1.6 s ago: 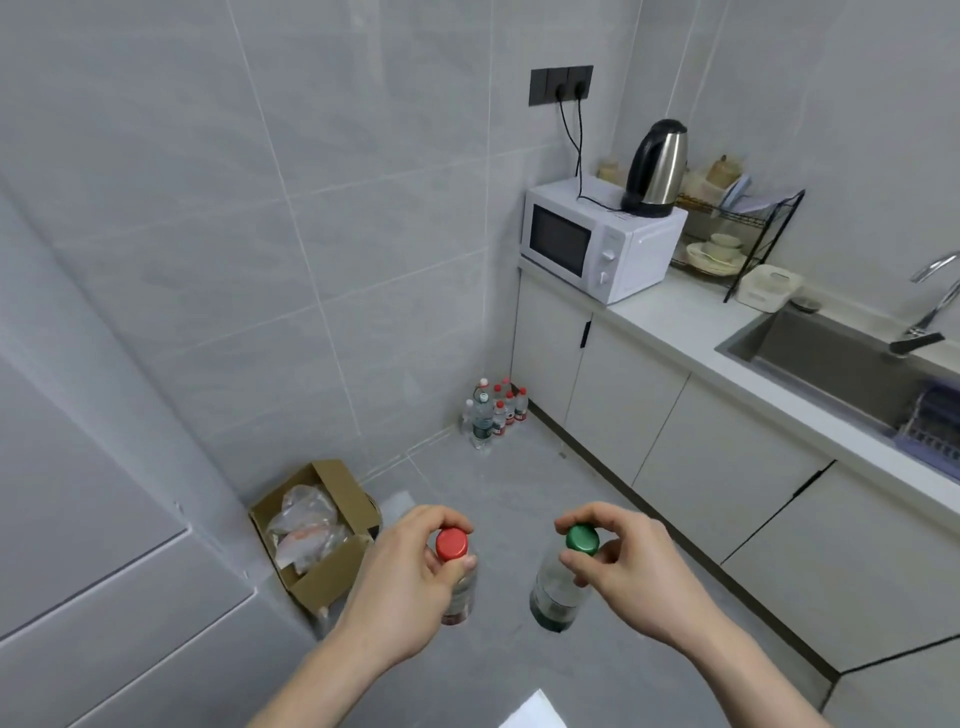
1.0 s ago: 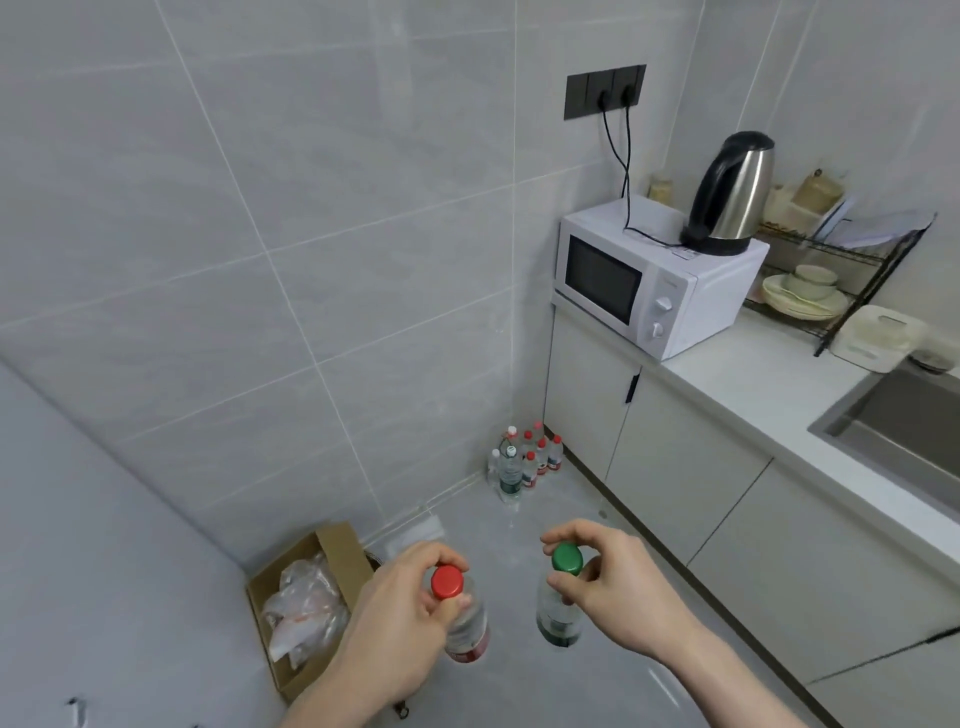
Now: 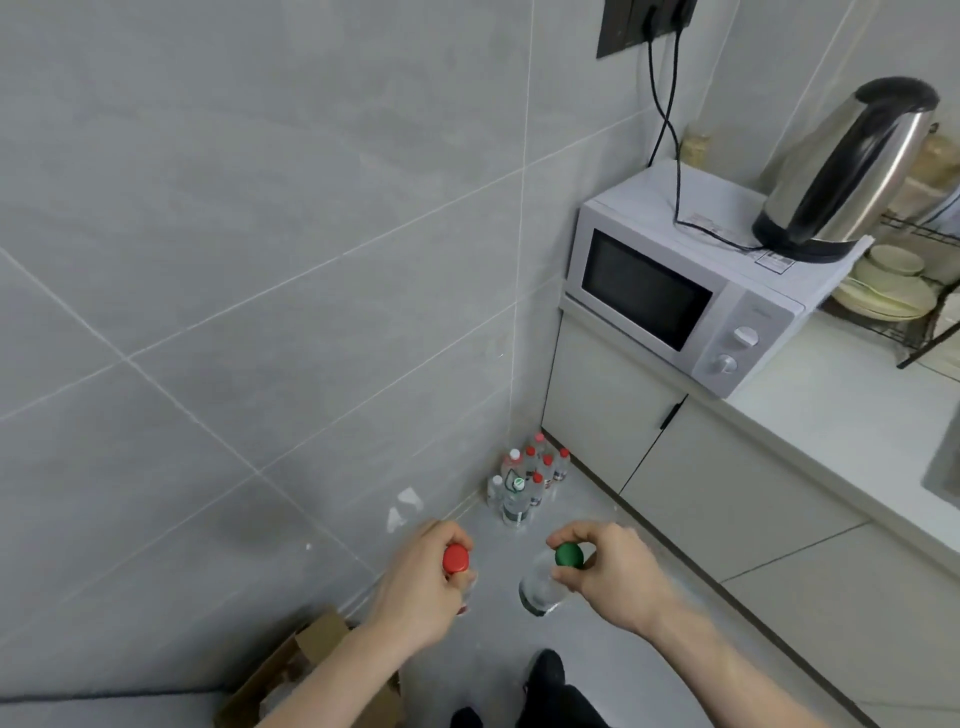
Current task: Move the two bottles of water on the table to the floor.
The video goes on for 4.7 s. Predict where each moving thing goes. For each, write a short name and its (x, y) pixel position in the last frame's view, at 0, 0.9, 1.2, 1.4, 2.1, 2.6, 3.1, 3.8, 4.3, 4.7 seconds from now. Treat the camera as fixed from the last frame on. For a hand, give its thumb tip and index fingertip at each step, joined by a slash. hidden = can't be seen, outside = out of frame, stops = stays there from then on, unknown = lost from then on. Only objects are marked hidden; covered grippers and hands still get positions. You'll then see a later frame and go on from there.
small red-capped water bottle: (459, 579) (473, 463) (477, 467) (480, 477) (478, 495) (485, 490) (487, 487) (508, 442) hidden hidden
small green-capped water bottle: (549, 581) (524, 449) (519, 458) (515, 480) (497, 501) (500, 491) (501, 492) (522, 456) hidden hidden
left hand: (467, 567)/(470, 551) (471, 463)/(476, 463) (471, 466)/(478, 470) (474, 482)/(480, 482) (477, 499)/(480, 495) (480, 493)/(486, 491) (478, 491)/(490, 486) (489, 473)/(502, 464) (576, 417)/(598, 412) (739, 463)/(785, 467)
right hand: (547, 577)/(546, 551) (528, 466)/(521, 455) (517, 483)/(512, 473) (512, 501)/(507, 492) (497, 516)/(495, 506) (500, 507)/(501, 498) (495, 510)/(498, 499) (541, 496)/(540, 481) (609, 465)/(627, 449) (770, 557)/(826, 548)

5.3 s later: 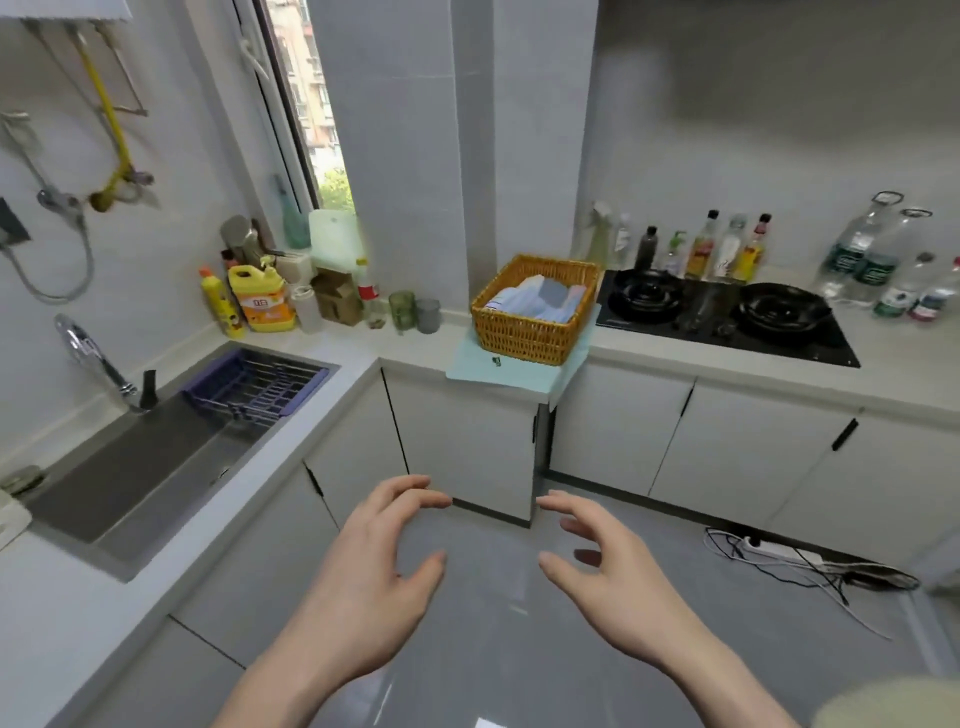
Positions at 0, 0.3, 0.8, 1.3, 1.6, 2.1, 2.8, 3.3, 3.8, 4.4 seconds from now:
left hand: (441, 548)/(454, 505) (548, 428)/(563, 397) (650, 347)/(669, 326) (767, 309)/(783, 286) (798, 296)/(812, 275) (860, 254)/(874, 240) (945, 244)/(953, 229) (931, 238)/(940, 224) (948, 248)/(955, 237) outside
right hand: (546, 553)/(537, 502) (626, 458)/(625, 416) (713, 387)/(725, 349) (839, 332)/(850, 300) (871, 312)/(879, 282) (944, 276)/(955, 250) outside outside outside outside

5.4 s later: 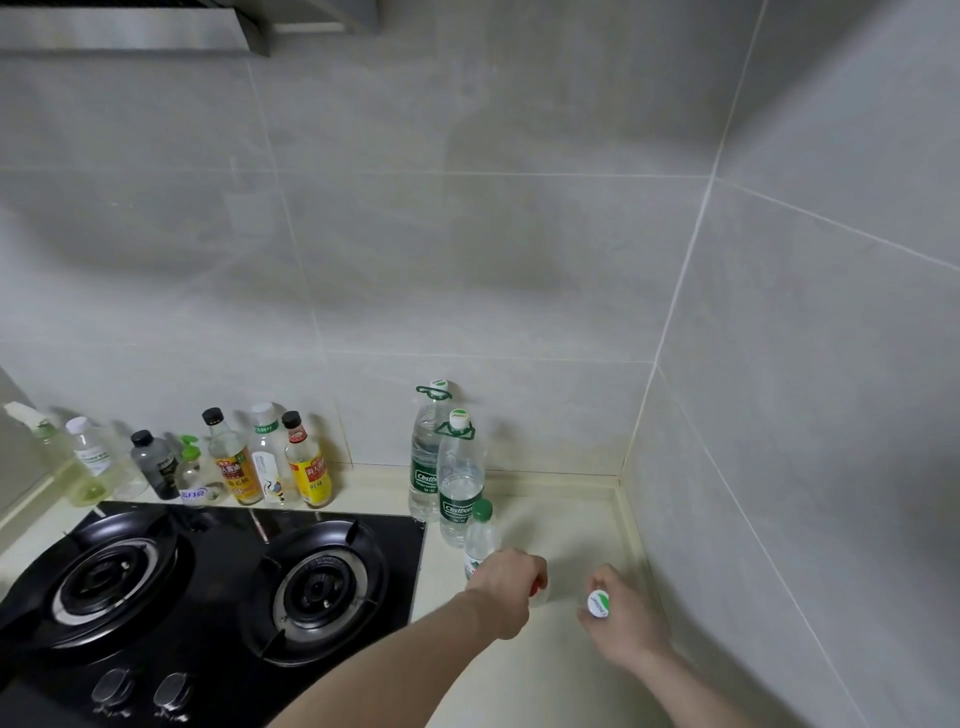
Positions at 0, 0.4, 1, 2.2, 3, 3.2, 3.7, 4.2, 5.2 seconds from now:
small red-capped water bottle: (537, 585) (506, 647) outside outside hidden hidden hidden hidden hidden
small water bottle with white and green cap: (598, 603) (585, 638) (537, 704) outside hidden hidden hidden hidden hidden
left hand: (507, 591)/(536, 581) (480, 655)/(508, 636) outside outside unknown
right hand: (589, 614)/(595, 603) (584, 637)/(583, 627) outside/(516, 709) outside unknown

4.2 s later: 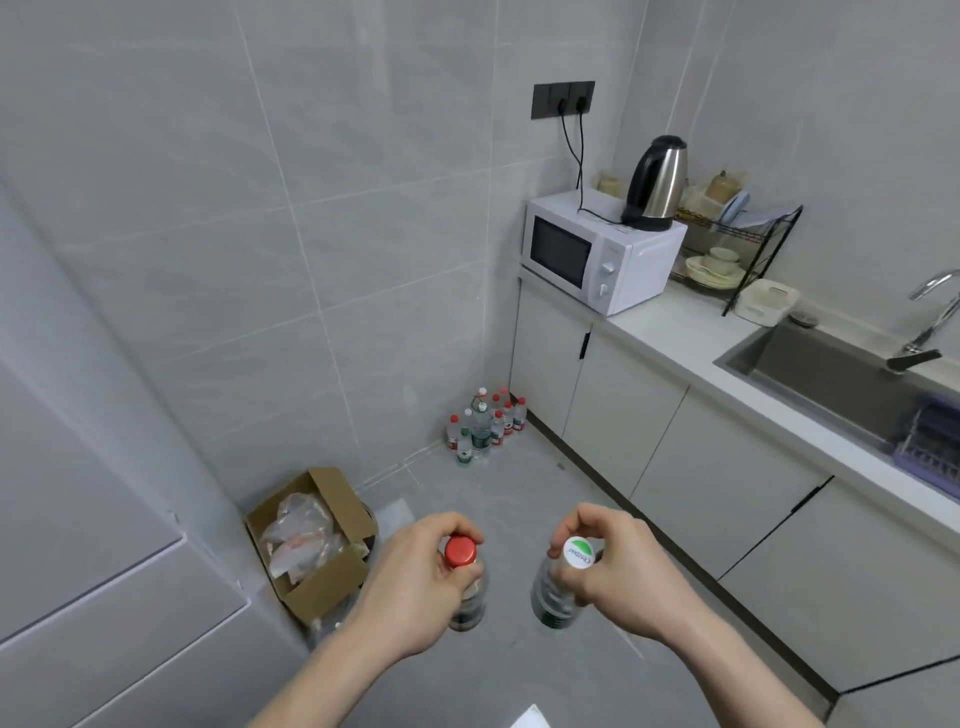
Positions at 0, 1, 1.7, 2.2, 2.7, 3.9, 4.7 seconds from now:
small red-capped water bottle: (466, 588) (417, 347) (403, 320) (426, 316) (426, 327) (427, 327) (421, 345)
small water bottle with white and green cap: (561, 587) (468, 344) (450, 315) (468, 315) (468, 319) (475, 324) (453, 344)
left hand: (481, 565)/(482, 548) (420, 345)/(421, 332) (406, 323)/(409, 317) (423, 318)/(426, 315) (426, 327)/(429, 327) (420, 326)/(424, 325) (419, 344)/(422, 343)
right hand: (563, 574)/(562, 557) (468, 344)/(464, 336) (458, 321)/(453, 314) (470, 322)/(467, 317) (470, 327)/(469, 322) (479, 328)/(475, 326) (457, 355)/(453, 348)

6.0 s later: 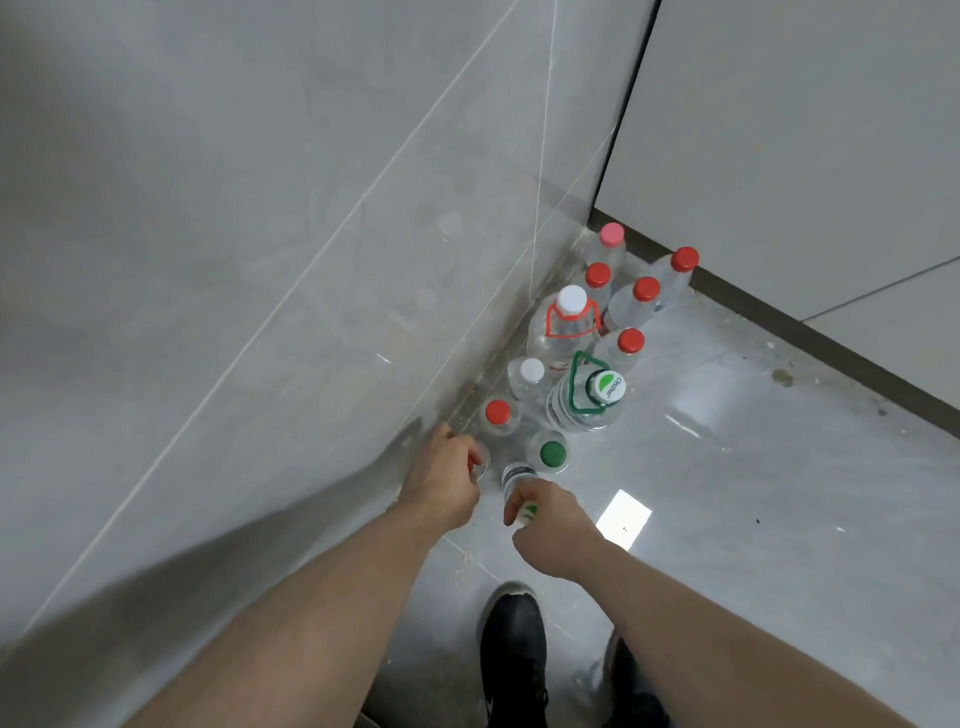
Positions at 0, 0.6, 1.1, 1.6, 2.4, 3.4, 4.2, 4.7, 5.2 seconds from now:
small water bottle with white and green cap: (521, 491) (529, 478) (536, 518) (536, 518) hidden hidden hidden hidden hidden
left hand: (467, 469)/(480, 457) (462, 480)/(484, 452) outside unknown
right hand: (531, 533)/(508, 522) (550, 548)/(511, 525) outside unknown

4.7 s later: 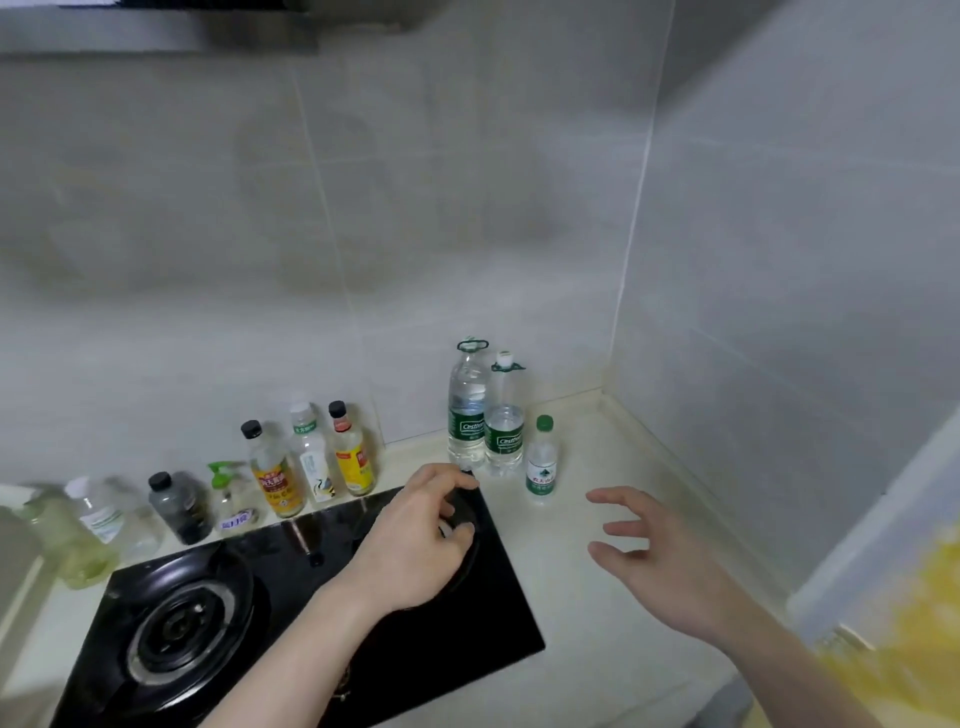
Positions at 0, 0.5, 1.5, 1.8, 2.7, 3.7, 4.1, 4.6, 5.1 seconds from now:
large water bottle with green handle: (506, 417) (506, 417) (508, 425) (511, 433) (514, 456) outside outside hidden hidden
small green-capped water bottle: (542, 459) (542, 459) (553, 470) (563, 481) (574, 501) outside outside hidden hidden
left hand: (466, 526)/(480, 486) (509, 418)/(509, 388) (506, 379)/(516, 356) (513, 396)/(521, 378) (523, 440)/(524, 420) outside unknown
right hand: (593, 542)/(586, 500) (583, 445)/(572, 413) (566, 453)/(562, 449) (588, 479)/(580, 474) (584, 485)/(584, 485) outside outside unknown

